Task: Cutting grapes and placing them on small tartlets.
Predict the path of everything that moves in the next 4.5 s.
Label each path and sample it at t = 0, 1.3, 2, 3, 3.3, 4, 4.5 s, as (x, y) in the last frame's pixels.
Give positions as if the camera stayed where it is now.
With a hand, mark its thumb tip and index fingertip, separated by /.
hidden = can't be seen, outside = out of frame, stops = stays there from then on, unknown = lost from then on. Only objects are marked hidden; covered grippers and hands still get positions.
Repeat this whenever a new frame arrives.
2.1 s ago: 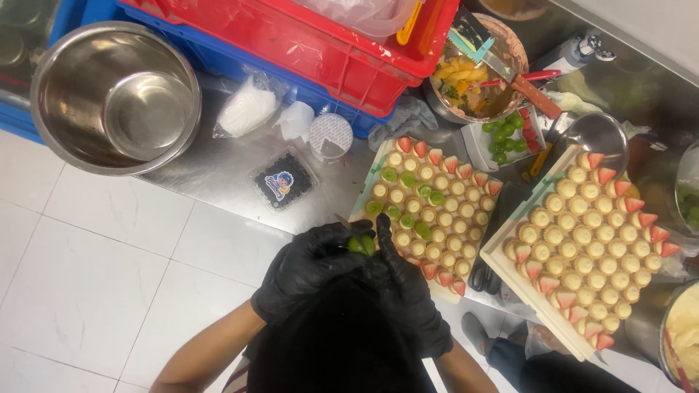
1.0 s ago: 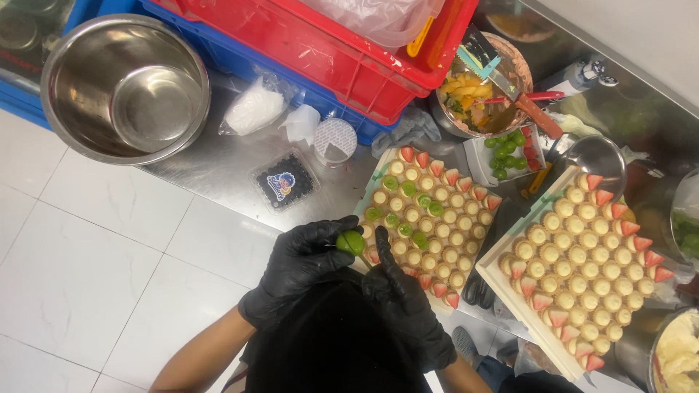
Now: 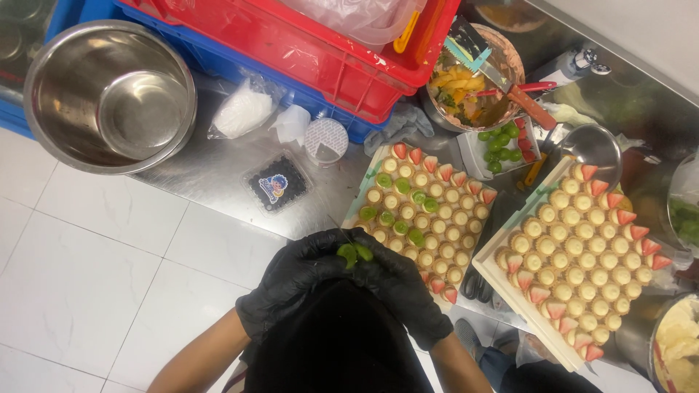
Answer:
small knife with orange handle: hidden (442, 238) (440, 226) (408, 130) (429, 148) (367, 281) (352, 282)
green grape: (354, 254) (386, 267) hidden (310, 254) (305, 229) (350, 245) (338, 256)
left hand: (347, 263)/(358, 235) (392, 275)/(396, 262) (372, 247)/(376, 232) (309, 254)/(314, 227) (308, 234)/(306, 205) (348, 250)/(354, 235) (335, 258)/(341, 237)
right hand: (361, 270)/(358, 238) (434, 251)/(439, 247) (431, 240)/(440, 238) (407, 93)/(400, 92) (421, 136)/(409, 134) (372, 283)/(374, 240) (365, 301)/(362, 251)

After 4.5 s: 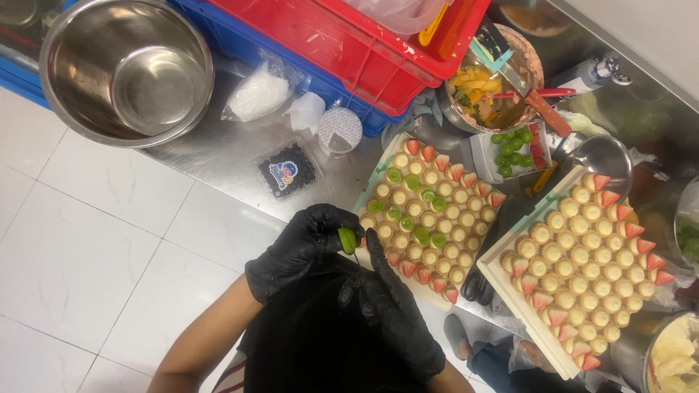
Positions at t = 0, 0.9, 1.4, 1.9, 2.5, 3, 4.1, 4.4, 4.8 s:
small knife with orange handle: (359, 267) (361, 273) (371, 269) (378, 271) (394, 278) (380, 266) (383, 276) (401, 265) (424, 250)
green grape: (347, 240) (348, 256) (357, 265) (367, 262) (368, 247) (369, 262) (372, 265) (366, 243) (392, 260)
left hand: (344, 242)/(352, 222) (345, 260)/(353, 244) (352, 270)/(357, 254) (359, 262)/(373, 233) (361, 250)/(374, 229) (364, 265)/(370, 256) (364, 268)/(380, 243) (357, 251)/(368, 217) (388, 269)/(398, 234)
right hand: (371, 288)/(372, 238) (367, 296)/(373, 241) (376, 302)/(377, 244) (381, 289)/(375, 246) (402, 293)/(393, 249) (387, 285)/(384, 237) (394, 299)/(386, 257) (406, 304)/(393, 286) (403, 263)/(403, 249)

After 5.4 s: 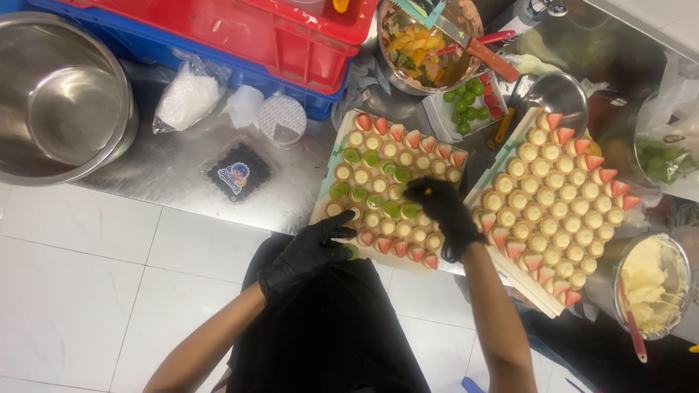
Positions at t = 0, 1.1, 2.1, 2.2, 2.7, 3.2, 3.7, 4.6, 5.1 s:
small knife with orange handle: (426, 190) (438, 170) (426, 277) (426, 274) (431, 266) (434, 292) (427, 292) (474, 235) (404, 237)
green grape: (351, 251) (339, 238) hidden hidden (438, 176) stops
green grape: hidden hidden hidden hidden hidden hidden hidden (467, 185) (385, 221)
left hand: (349, 256)/(356, 213) (338, 241)/(340, 214) (432, 167)/(434, 166) (431, 168)/(434, 166) (456, 127)/(453, 118) (458, 100)/(456, 90) (446, 103)/(444, 103) (461, 196)/(480, 171) (379, 241)/(385, 210)
right hand: (406, 195)/(405, 194) (422, 181)/(427, 179) (417, 268)/(420, 262) (418, 269)/(423, 261) (421, 270)/(427, 261) (426, 281)/(429, 272) (419, 283)/(423, 273) (475, 253)/(482, 223) (396, 260)/(411, 211)

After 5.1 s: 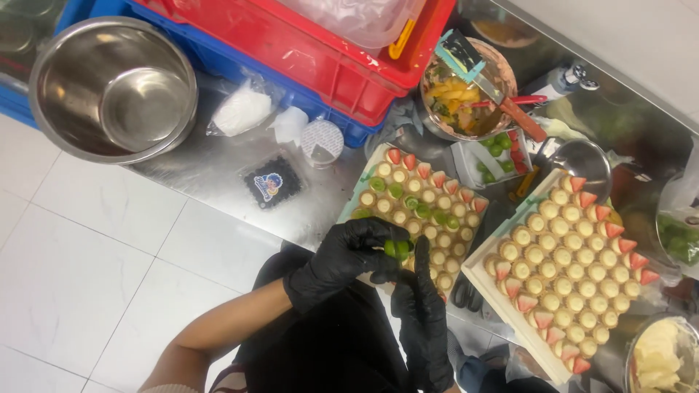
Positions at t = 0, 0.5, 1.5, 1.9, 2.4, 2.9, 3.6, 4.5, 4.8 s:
small knife with orange handle: (413, 267) (395, 262) (375, 281) (378, 279) (372, 273) (371, 262) (373, 263) (352, 264) (355, 259)
green grape: (398, 249) (374, 254) (362, 264) (357, 264) (350, 263) (346, 253) (339, 221) (334, 229) (344, 238)
left hand: (389, 266)/(400, 238) (365, 270)/(375, 243) (358, 252)/(366, 251) (359, 255)/(367, 252) (354, 252)/(365, 248) (348, 240)/(356, 236) (340, 228)/(352, 201) (332, 239)/(340, 213) (343, 251)/(351, 228)
right hand: (402, 288)/(424, 244) (388, 274)/(401, 235) (386, 268)/(382, 254) (459, 218)/(460, 217) (455, 220)/(460, 215) (445, 214)/(451, 212) (374, 262)/(372, 231) (357, 277)/(369, 232) (359, 275)/(367, 230)

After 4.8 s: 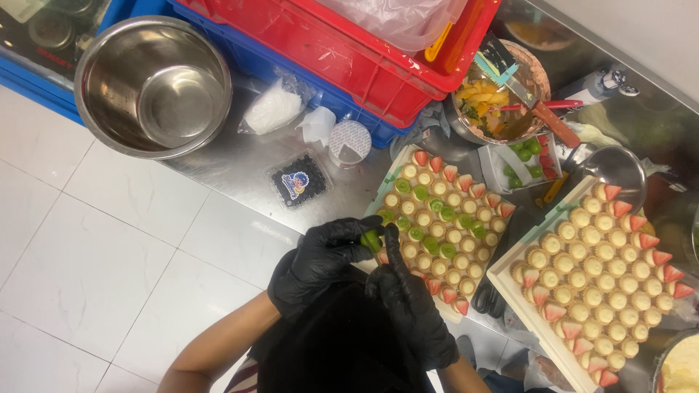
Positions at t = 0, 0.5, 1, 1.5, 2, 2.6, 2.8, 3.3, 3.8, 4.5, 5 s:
small knife with orange handle: (379, 262) (379, 254) (379, 261) (379, 264) (373, 243) (360, 226) (366, 226) (375, 236) (435, 261) (434, 286) (440, 299)
green grape: (370, 240) (376, 247) (363, 226) (367, 236) (375, 250) (372, 249) (372, 248) (391, 266) (393, 262) (402, 289) (405, 281)
left hand: (369, 254)/(377, 230) (372, 260)/(379, 236) (362, 240)/(369, 212) (363, 248)/(370, 223) (366, 261)/(371, 237) (367, 261)/(373, 233) (367, 262)/(372, 238) (378, 269)/(392, 253) (390, 273)/(397, 258) (398, 293)/(411, 275) (401, 282)/(404, 280)
right hand: (382, 278)/(392, 233) (381, 274)/(394, 230) (388, 278)/(393, 236) (381, 278)/(387, 232) (374, 275)/(386, 229) (370, 267)/(378, 226) (372, 263)/(378, 224) (411, 270)/(405, 226) (402, 272)/(406, 259) (410, 295)/(409, 283) (408, 299)/(407, 280)

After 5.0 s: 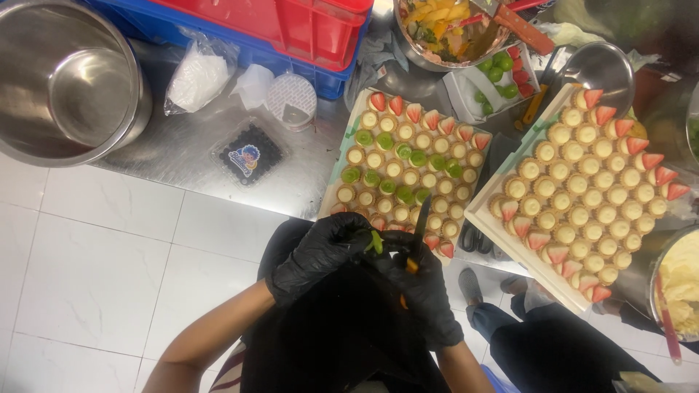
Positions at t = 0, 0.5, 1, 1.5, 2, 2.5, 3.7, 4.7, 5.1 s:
small knife with orange handle: (415, 251) (411, 238) (418, 235) (418, 232) (406, 250) (406, 234) (450, 268) (441, 276) (419, 200)
green grape: (376, 241) (385, 239) (387, 228) (385, 228) (371, 229) (365, 227) (424, 275) (415, 273) hidden
tray of tartlets with grapes and strawberries: (407, 172) (407, 172) (407, 172) (407, 172) (407, 172) (407, 172) (402, 174) (371, 168) (375, 164)
left hand: (370, 243)/(375, 241) (370, 248)/(375, 243) (365, 235)/(373, 226) (364, 230)/(372, 223) (357, 222)/(365, 216) (363, 242)/(369, 201) (320, 227)/(320, 204) (265, 200)/(269, 189) (275, 190)/(274, 170)
right hand: (382, 258)/(380, 239) (394, 246)/(389, 241) (390, 237)/(388, 229) (393, 236)/(390, 223) (380, 237)/(384, 218) (378, 237)/(382, 213) (425, 279)/(435, 268) (417, 273)/(420, 261) (406, 202)/(411, 196)

